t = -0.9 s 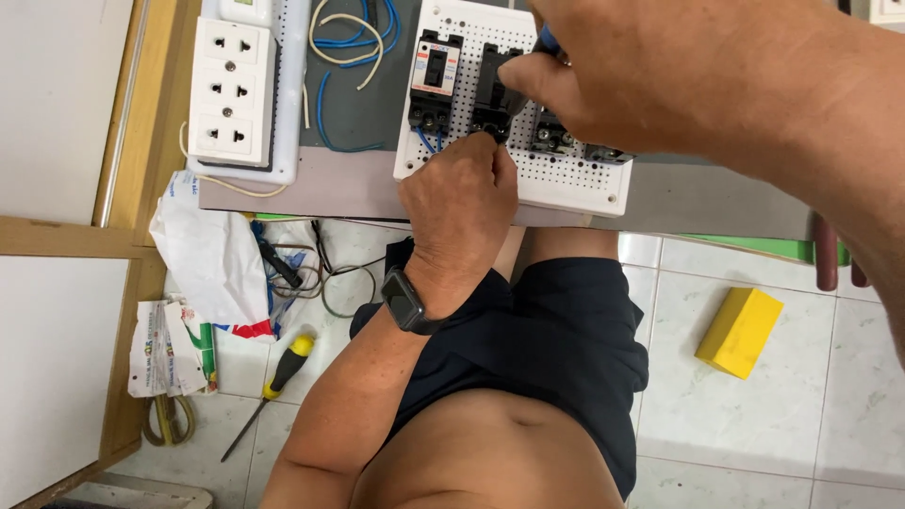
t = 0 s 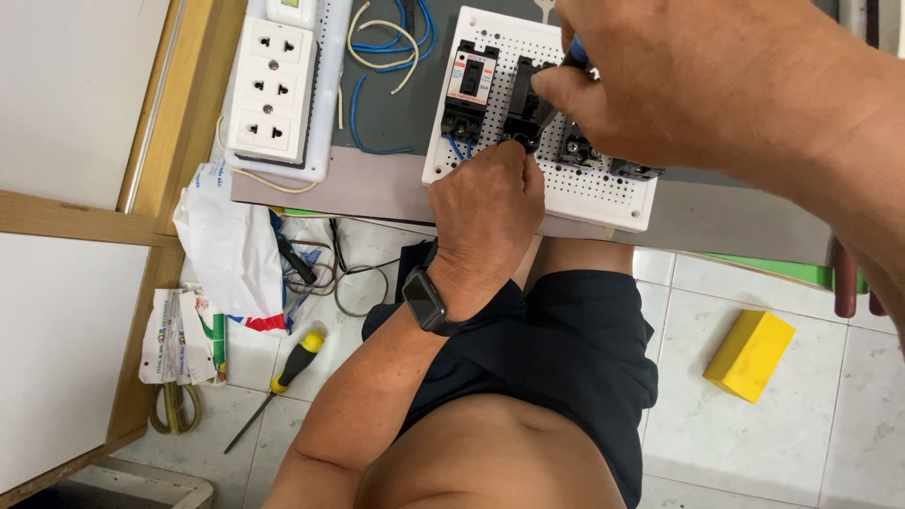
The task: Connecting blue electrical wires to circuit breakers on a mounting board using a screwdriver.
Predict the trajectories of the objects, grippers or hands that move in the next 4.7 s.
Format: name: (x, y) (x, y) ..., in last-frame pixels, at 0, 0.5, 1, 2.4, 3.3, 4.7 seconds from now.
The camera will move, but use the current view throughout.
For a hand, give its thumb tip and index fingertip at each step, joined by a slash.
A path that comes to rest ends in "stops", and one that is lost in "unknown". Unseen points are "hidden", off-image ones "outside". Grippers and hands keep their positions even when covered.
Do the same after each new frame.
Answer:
black and blue screwdriver: (736, 72) (812, 69) (784, 141) (902, 115) (873, 172) (629, 75)
short blue wire: hidden hidden hidden hidden (616, 285) (548, 212)
curved blue wire: hidden hidden hidden outside (748, 205) hidden
left hand: (519, 157)/(513, 191) (401, 59)/(397, 93) (411, 35)/(416, 28) (666, 83)/(678, 110) (586, 293)/(590, 274) (551, 212)/(522, 250)

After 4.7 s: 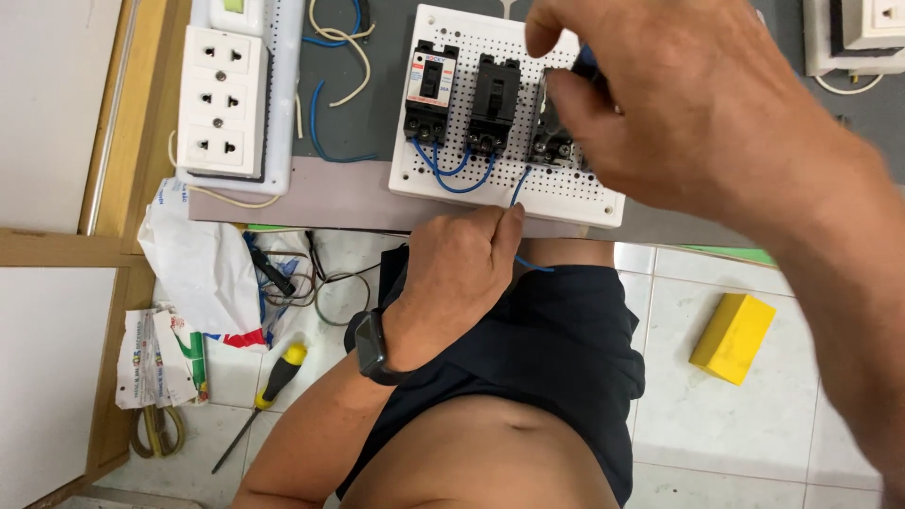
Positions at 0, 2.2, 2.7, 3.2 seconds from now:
black and blue screwdriver: (583, 68) (594, 49) (597, 56) (599, 64)
short blue wire: (515, 212) (527, 195) (532, 187) (533, 186)
left hand: (517, 213)/(491, 253) (511, 182)/(501, 216) (524, 188)/(511, 217) (519, 185)/(515, 221)
right hand: (576, 84)/(547, 48) (608, 58)/(641, 60) unknown

